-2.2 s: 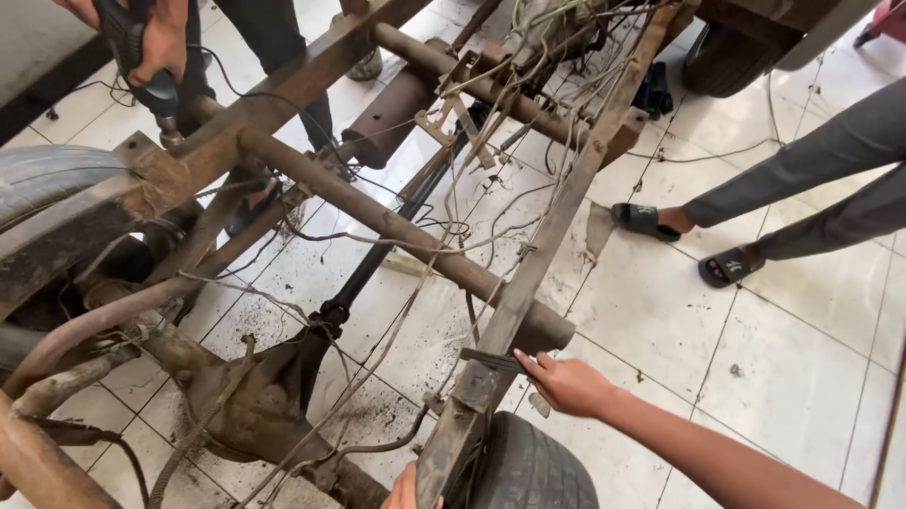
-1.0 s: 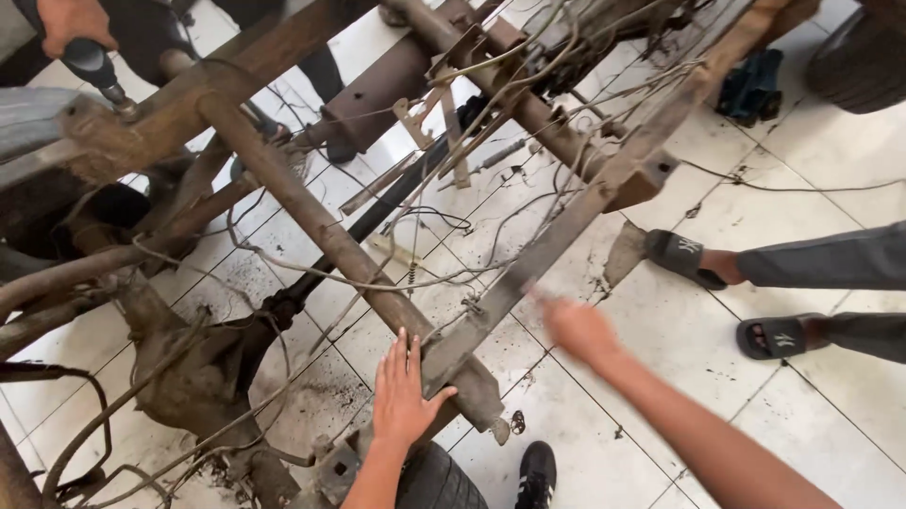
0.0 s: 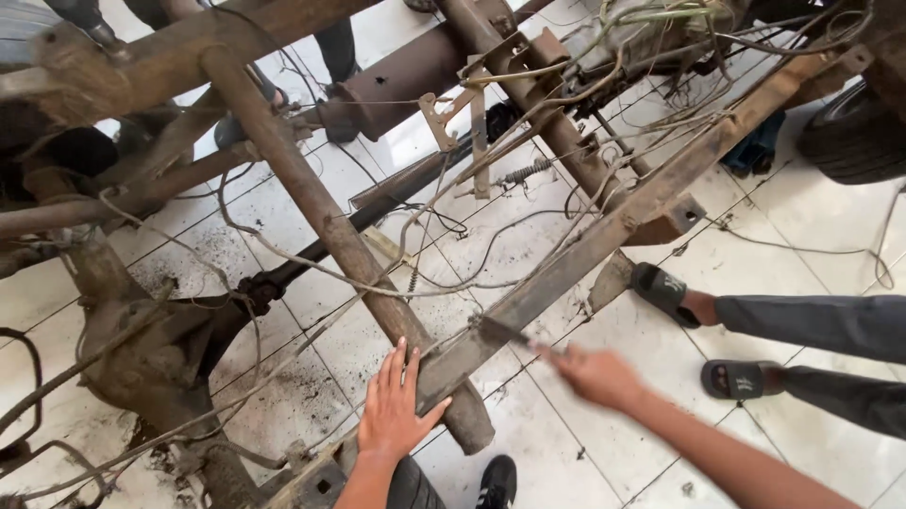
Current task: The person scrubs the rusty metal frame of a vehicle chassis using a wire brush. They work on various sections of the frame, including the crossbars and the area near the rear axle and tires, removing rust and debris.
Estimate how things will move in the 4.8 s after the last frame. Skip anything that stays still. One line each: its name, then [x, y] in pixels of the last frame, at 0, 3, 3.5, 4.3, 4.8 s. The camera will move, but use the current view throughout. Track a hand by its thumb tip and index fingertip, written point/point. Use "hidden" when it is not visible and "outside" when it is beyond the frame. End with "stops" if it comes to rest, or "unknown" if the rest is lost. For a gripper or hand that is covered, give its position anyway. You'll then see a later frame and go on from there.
black wire brush: [512, 336] [673, 293] [674, 281] [678, 287] [668, 302]
left hand: [448, 392]/[413, 337] [458, 385]/[436, 347] [558, 292]/[530, 262] [552, 302]/[525, 274] [564, 304]/[537, 278]
right hand: [574, 329]/[571, 325] [675, 312]/[677, 293] [680, 303]/[681, 275] [681, 312]/[676, 286] [677, 325]/[682, 300]

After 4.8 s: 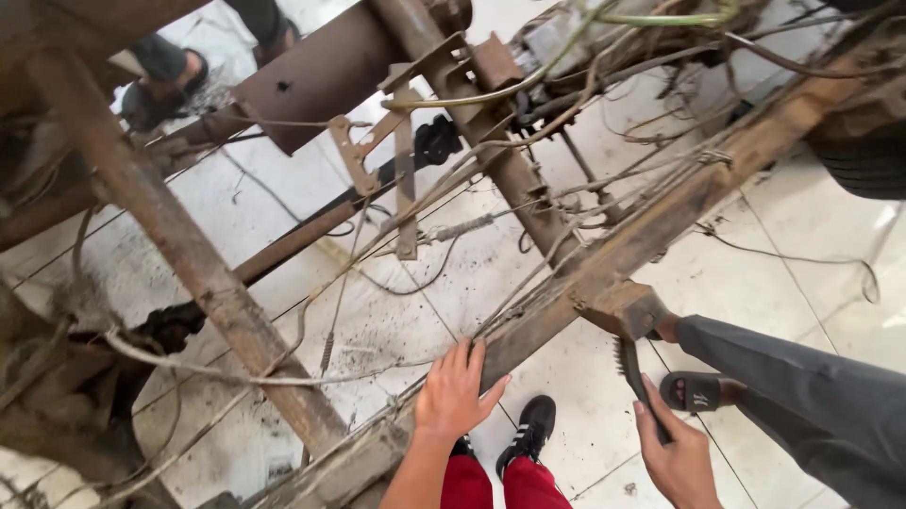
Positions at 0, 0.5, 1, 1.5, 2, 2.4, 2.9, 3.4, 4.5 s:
black wire brush: [634, 379] [637, 358] [646, 345] [636, 348] [637, 353] [631, 381] [551, 349] [569, 341] [519, 360]
left hand: [505, 380]/[476, 340] [500, 372]/[466, 334] [499, 362]/[465, 324] [497, 364]/[467, 325] [494, 364]/[465, 326] [494, 371]/[466, 329] [488, 374]/[459, 335] [507, 383]/[476, 339] [327, 460]/[300, 433]
right hand: [642, 410]/[650, 378] [674, 394]/[672, 356] [686, 379]/[670, 342] [673, 376]/[668, 368] [679, 390]/[674, 362] [634, 427]/[642, 401] [547, 397]/[560, 359] [570, 391]/[577, 358] [531, 405]/[534, 407]

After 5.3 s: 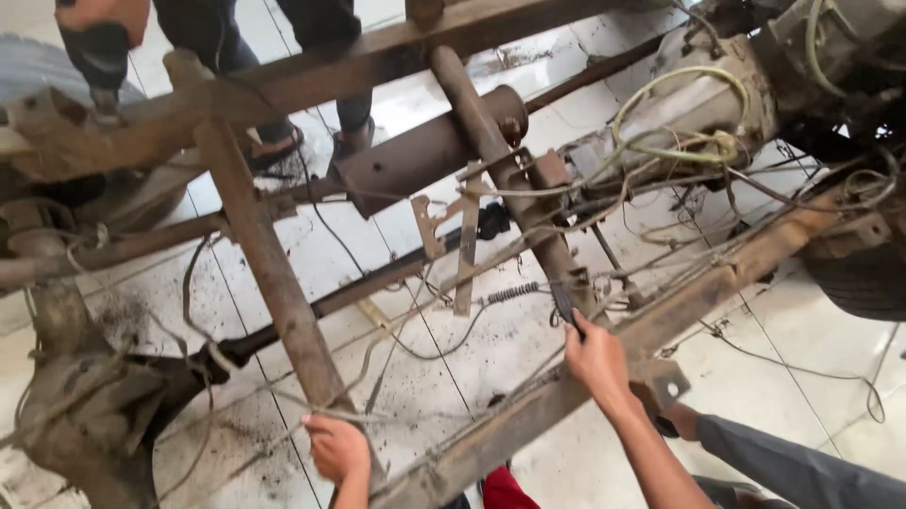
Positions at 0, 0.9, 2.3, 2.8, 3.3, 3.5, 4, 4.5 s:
black wire brush: [566, 310] [561, 300] [525, 331] [533, 331] [500, 284] [504, 301] [494, 306] [494, 305]
left hand: [309, 407]/[325, 416] [310, 434]/[338, 453] [309, 426]/[336, 442] [398, 418]/[374, 423] [433, 331]/[437, 335] [435, 331]/[437, 335] [460, 324]/[468, 332] [453, 323]/[461, 330]
right hand: [569, 324]/[573, 308] [560, 322]/[566, 296] [509, 326]/[508, 344] [529, 331]/[520, 352] [518, 303]/[521, 304] [527, 310]/[521, 311] [531, 308]/[503, 300] [518, 313]/[504, 300]

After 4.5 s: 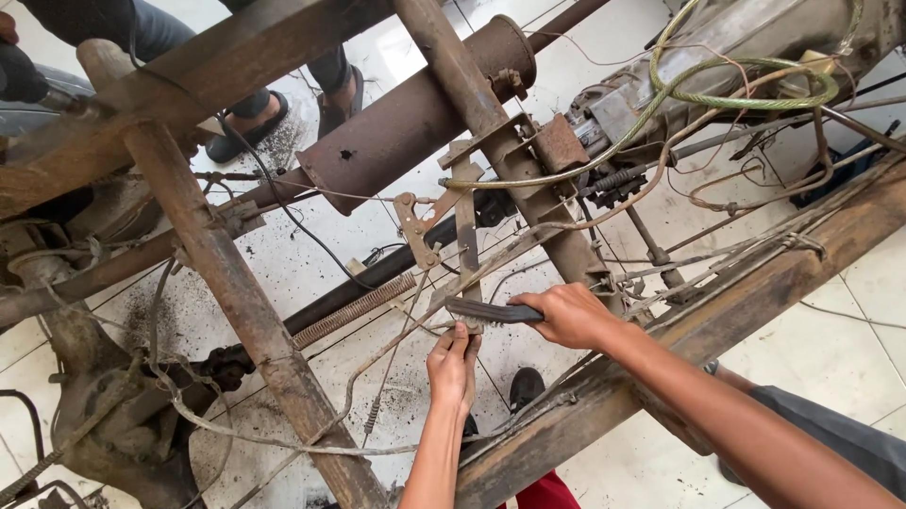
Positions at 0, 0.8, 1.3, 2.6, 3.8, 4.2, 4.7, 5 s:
black wire brush: [501, 311] [538, 287] [495, 298] [563, 354] [570, 306] [577, 302] [592, 352] [611, 341]
left hand: [459, 326]/[469, 332] [455, 328]/[466, 330] [461, 324]/[473, 328] [468, 326]/[473, 323] [559, 315]/[554, 299] [560, 296]/[549, 301] [560, 305]/[551, 285] [579, 299]/[589, 268]
right hand: [529, 320]/[513, 304] [555, 315]/[542, 289] [481, 326]/[491, 313] [569, 384]/[559, 361] [562, 347]/[570, 326] [563, 346]/[559, 332] [582, 396]/[564, 403] [600, 375]/[586, 391]

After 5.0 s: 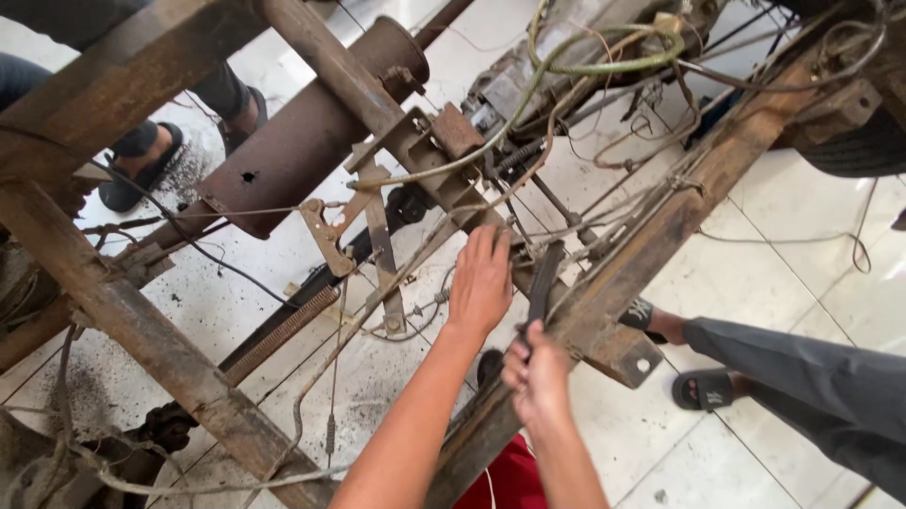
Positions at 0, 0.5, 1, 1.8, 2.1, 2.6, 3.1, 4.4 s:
black wire brush: [539, 297] [638, 338] [630, 337] [504, 308] [523, 322] [543, 267] [511, 300] [494, 295]
left hand: [501, 263]/[502, 232] [552, 303]/[540, 298] [543, 245]/[541, 249] [484, 224]/[479, 225] [491, 225]/[487, 224] [510, 263]/[497, 258] [493, 273]/[488, 280] [473, 292]/[463, 274]
right hand: [537, 331]/[526, 348] [637, 377]/[604, 386] [630, 388]/[615, 380] [496, 325]/[498, 312] [509, 349]/[523, 329] [538, 298]/[539, 295] [513, 317]/[522, 298] [495, 326]/[509, 294]

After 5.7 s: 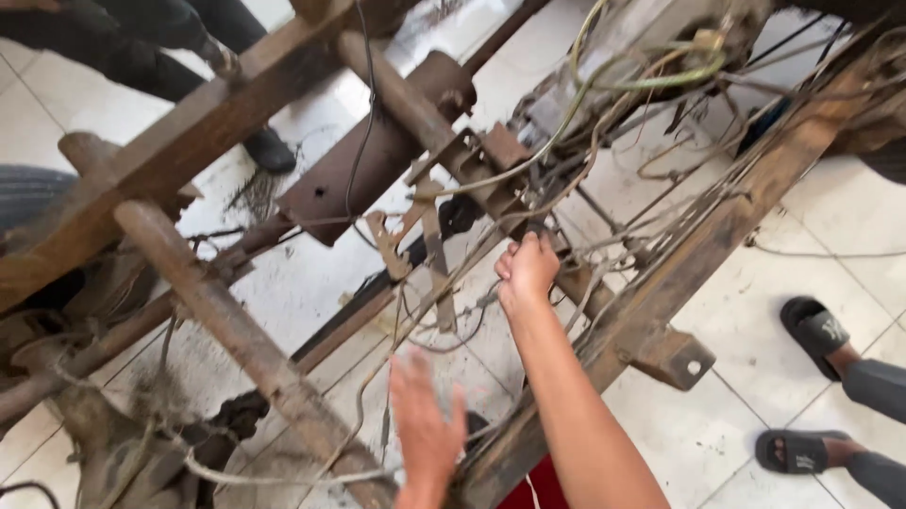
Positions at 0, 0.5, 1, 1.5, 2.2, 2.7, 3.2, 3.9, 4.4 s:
black wire brush: [535, 233] [496, 299] [510, 263] [520, 260] [525, 270] [520, 273] [518, 268] [514, 251] [517, 265]
left hand: [459, 392]/[418, 354] [462, 289]/[441, 242] [384, 317]/[361, 303] [400, 321]/[371, 291] [408, 344]/[380, 306] [403, 347]/[377, 307] [438, 326]/[427, 312] [480, 338]/[475, 291] [483, 340]/[473, 285]
right hand: [526, 233]/[524, 229] [510, 318]/[498, 314] [521, 270]/[510, 267] [531, 251]/[545, 262] [533, 269]/[544, 284] [530, 275]/[538, 291] [530, 263]/[537, 275] [523, 250]/[536, 262] [529, 285]/[521, 288]

